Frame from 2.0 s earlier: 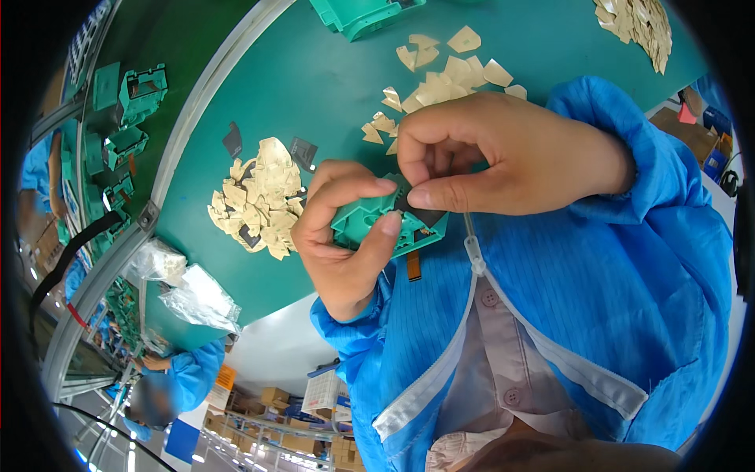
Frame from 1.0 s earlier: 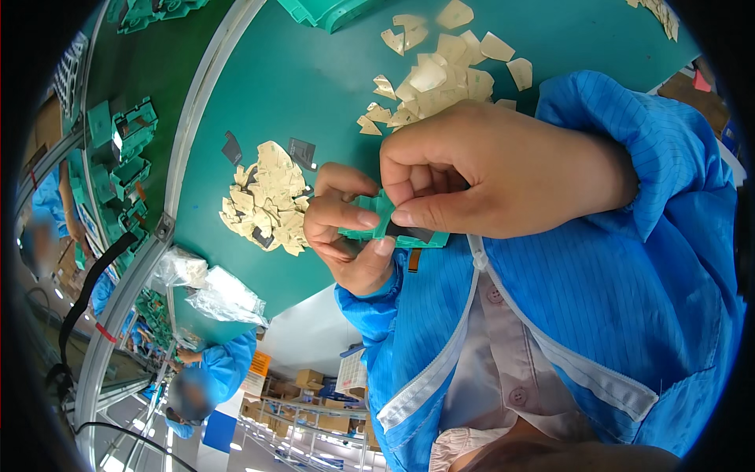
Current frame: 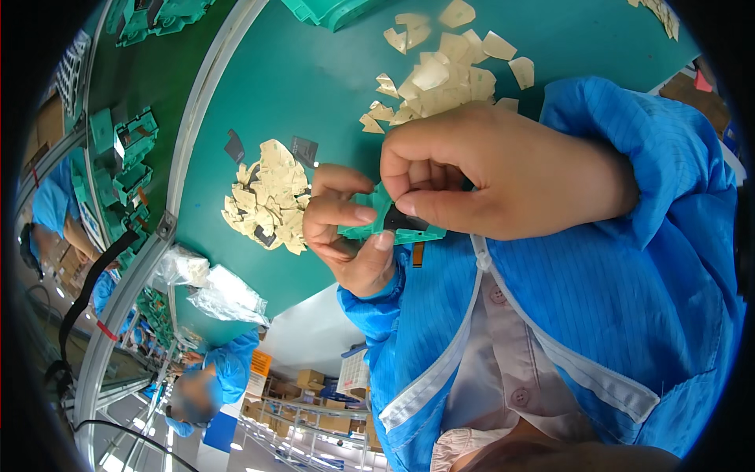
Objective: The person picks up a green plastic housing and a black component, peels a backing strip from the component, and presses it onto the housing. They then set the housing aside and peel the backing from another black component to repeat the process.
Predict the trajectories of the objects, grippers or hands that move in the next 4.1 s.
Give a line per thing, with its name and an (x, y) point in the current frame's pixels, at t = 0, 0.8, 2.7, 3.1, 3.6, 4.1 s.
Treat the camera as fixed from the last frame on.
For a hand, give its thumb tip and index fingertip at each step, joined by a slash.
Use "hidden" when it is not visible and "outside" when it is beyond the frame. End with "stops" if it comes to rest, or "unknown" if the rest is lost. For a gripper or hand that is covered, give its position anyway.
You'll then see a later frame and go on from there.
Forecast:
green plastic housing: (389, 221) (394, 215) (108, 178) stops
black adhesive component: hidden hidden (307, 166) (348, 165) (354, 136) (355, 155)
left hand: (393, 235)/(361, 213) (403, 231)/(368, 213) (314, 162)/(300, 152) (310, 191)/(326, 151) (352, 159)/(338, 142) (358, 163)/(343, 146)
right hand: (414, 206)/(421, 203) (416, 199)/(425, 194) (298, 202)/(267, 180) (349, 167)/(349, 159) (372, 147)/(369, 135) (373, 150)/(357, 138)

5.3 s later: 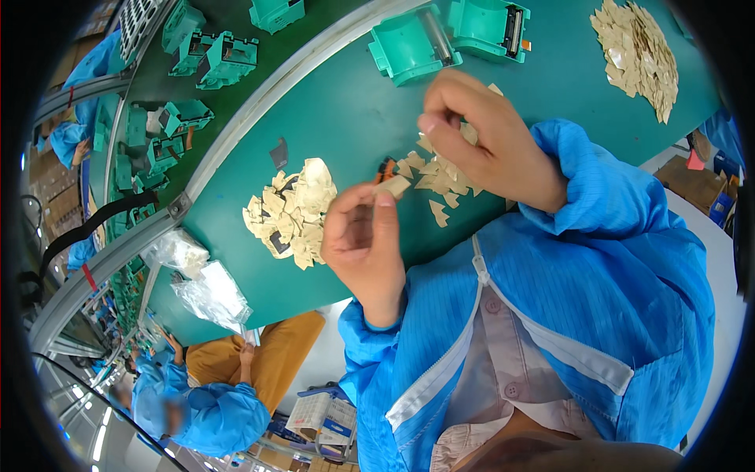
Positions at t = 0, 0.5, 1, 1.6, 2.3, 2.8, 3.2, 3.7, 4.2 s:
green plastic housing: hidden hidden hidden hidden hidden (236, 40) (365, 231) (408, 229) (412, 229)
black adhesive component: (388, 177) (390, 171) (372, 173) (393, 175) (391, 211) (356, 168) (318, 124) (453, 210) (459, 207)
beige backing strip: (394, 186) (406, 167) (373, 158) (396, 146) hidden hidden hidden hidden hidden
left hand: (386, 195)/(375, 182) (392, 180)/(382, 164) (371, 182)/(361, 171) (389, 197)/(372, 189) (372, 203)/(323, 190) (323, 200)/(287, 186) (362, 243)/(326, 188) (423, 221)/(407, 186) (435, 223)/(417, 187)
right hand: (424, 137)/(435, 128) (412, 165)/(407, 153) (403, 176)/(399, 161) (409, 156)/(421, 142) (408, 202)/(411, 194) (250, 25)/outside (395, 225)/(350, 128) (451, 200)/(459, 189) (451, 208)/(462, 193)

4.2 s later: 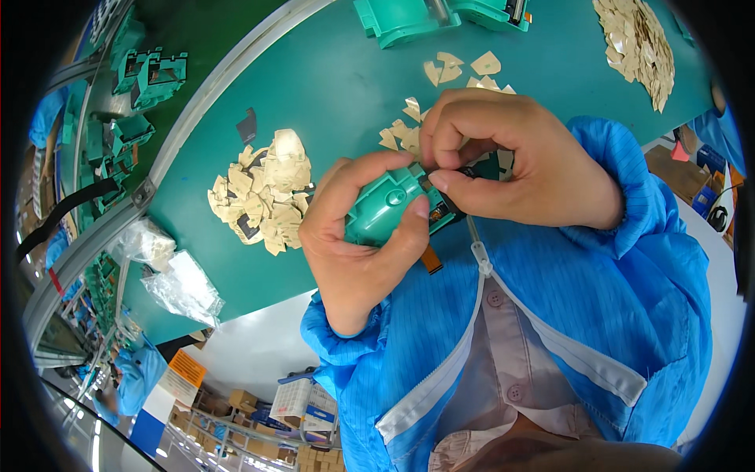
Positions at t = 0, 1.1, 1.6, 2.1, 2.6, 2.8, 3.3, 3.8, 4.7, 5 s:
green plastic housing: (399, 208) (417, 213) (436, 219) (440, 220) (439, 218) (436, 210) (428, 203) (429, 205) (187, 130) (165, 39)
black adhesive component: (454, 183) (440, 208) (436, 226) (439, 227) (439, 224) (433, 215) (418, 213) (419, 214) (182, 122) (160, 43)
left hand: (424, 201)/(404, 159) (415, 217)/(398, 183) (402, 239)/(395, 197) (405, 238)/(398, 197) (386, 237)/(385, 198) (408, 230)/(393, 192) (398, 230)/(380, 194) (400, 234)/(379, 197) (277, 206)/(229, 174) (307, 166)/(280, 151)
right hand: (445, 184)/(458, 166) (444, 197)/(447, 187) (435, 217)/(447, 211) (443, 213)/(453, 211) (437, 214)/(454, 206) (430, 207)/(446, 197) (427, 201)/(430, 196) (428, 203)/(434, 198) (168, 117)/(234, 100) (160, 43)/(184, 34)

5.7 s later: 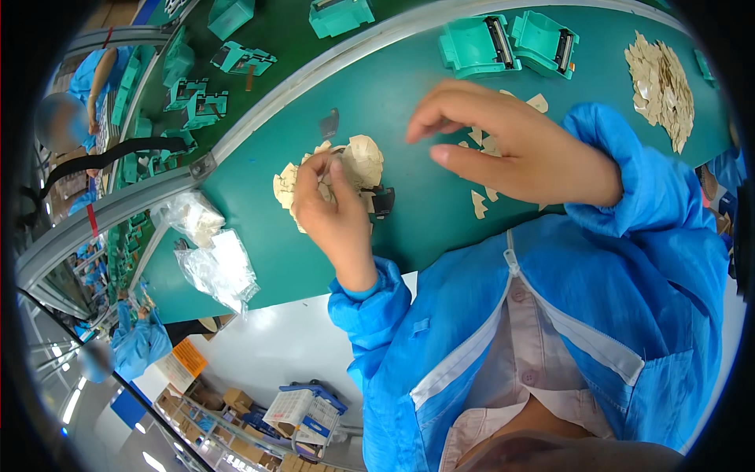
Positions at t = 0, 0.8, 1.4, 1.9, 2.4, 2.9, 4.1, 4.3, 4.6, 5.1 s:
green plastic housing: hidden hidden hidden hidden hidden hidden outside outside (453, 14) (447, 214)
black adhesive component: (330, 163) (430, 163) (418, 167) (439, 158) (428, 167) (437, 168) hidden hidden hidden (448, 94)
beige backing strip: hidden hidden (409, 165) (440, 143) (430, 152) hidden hidden hidden hidden hidden
left hand: (333, 161)/(327, 156) (425, 172)/(426, 153) (412, 175)/(401, 143) (451, 186)/(417, 143) (432, 174)/(427, 160) (438, 179)/(433, 169) (372, 162)/(362, 156) (379, 165)/(372, 153) (431, 176)/(378, 135) (442, 203)/(439, 174)
right hand: (440, 162)/(422, 140) (452, 163)/(450, 148) (464, 133)/(467, 130) (455, 140)/(443, 124) (461, 171)/(453, 155) (458, 168)/(461, 157) outside outside outside (481, 182)/(465, 95)

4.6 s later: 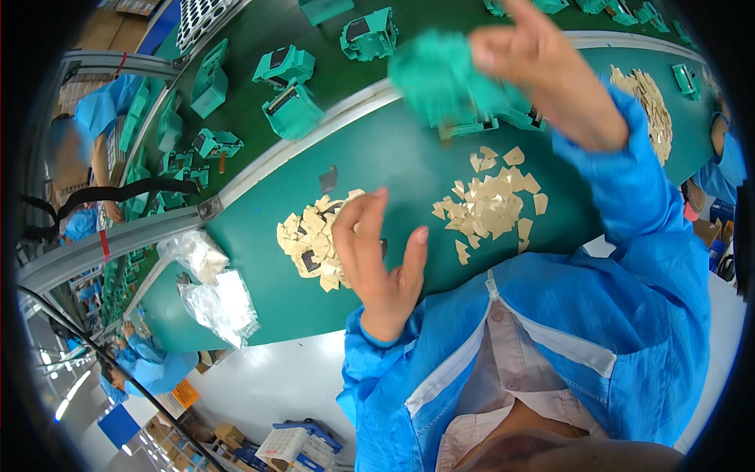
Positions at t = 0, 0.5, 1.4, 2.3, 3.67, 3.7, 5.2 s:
green plastic housing: (446, 80) (453, 264) (454, 241) (457, 241) (472, 252) (473, 251) (474, 244)
black adhesive component: hidden (440, 153) (488, 233) (485, 233) (462, 267) (464, 266) (461, 255)
left hand: (426, 226)/(380, 191) (435, 250)/(433, 224) (463, 250)/(446, 220) (453, 249)/(442, 224) (440, 276)/(431, 246) (439, 277)/(430, 246) (443, 270)/(426, 243)
right hand: (472, 62)/(448, 5) (469, 230)/(455, 153) (472, 236)/(488, 222) (469, 237)/(487, 223) (468, 254)/(469, 260) (469, 255)/(469, 261) (470, 248)/(475, 242)

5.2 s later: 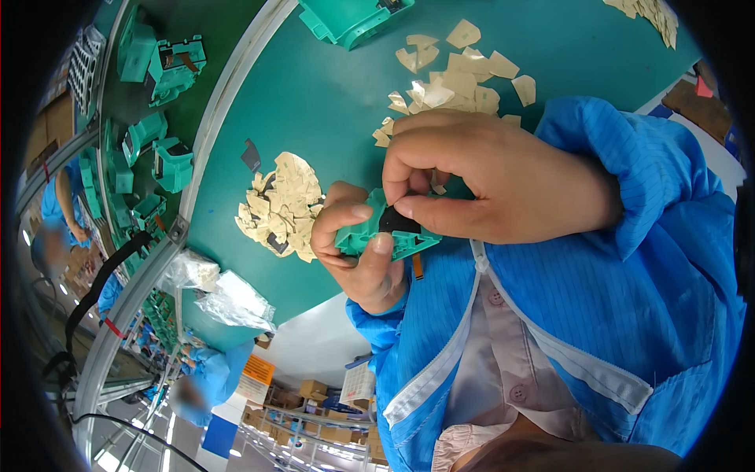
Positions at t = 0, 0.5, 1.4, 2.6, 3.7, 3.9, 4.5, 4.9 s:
green plastic housing: (387, 230) (386, 229) (326, 266) (131, 159) stops
black adhesive component: (399, 221) (397, 220) (347, 231) hidden hidden hidden hidden hidden
black adhesive component: hidden hidden hidden (260, 191) (348, 185) (350, 186) (363, 193) (347, 172)
left hand: (388, 239)/(358, 209) (391, 237)/(354, 211) (331, 262)/(297, 206) (264, 197)/(258, 190) (366, 192)/(343, 176) (363, 191)/(350, 183) (361, 202)/(350, 192) (352, 187)/(341, 172)
right hand: (410, 206)/(414, 196) (412, 204)/(414, 196) (337, 232)/(365, 226) (371, 157)/(344, 147) (375, 186)/(360, 174) (382, 187)/(365, 174) (390, 139)/(384, 122) (371, 155)/(363, 149)

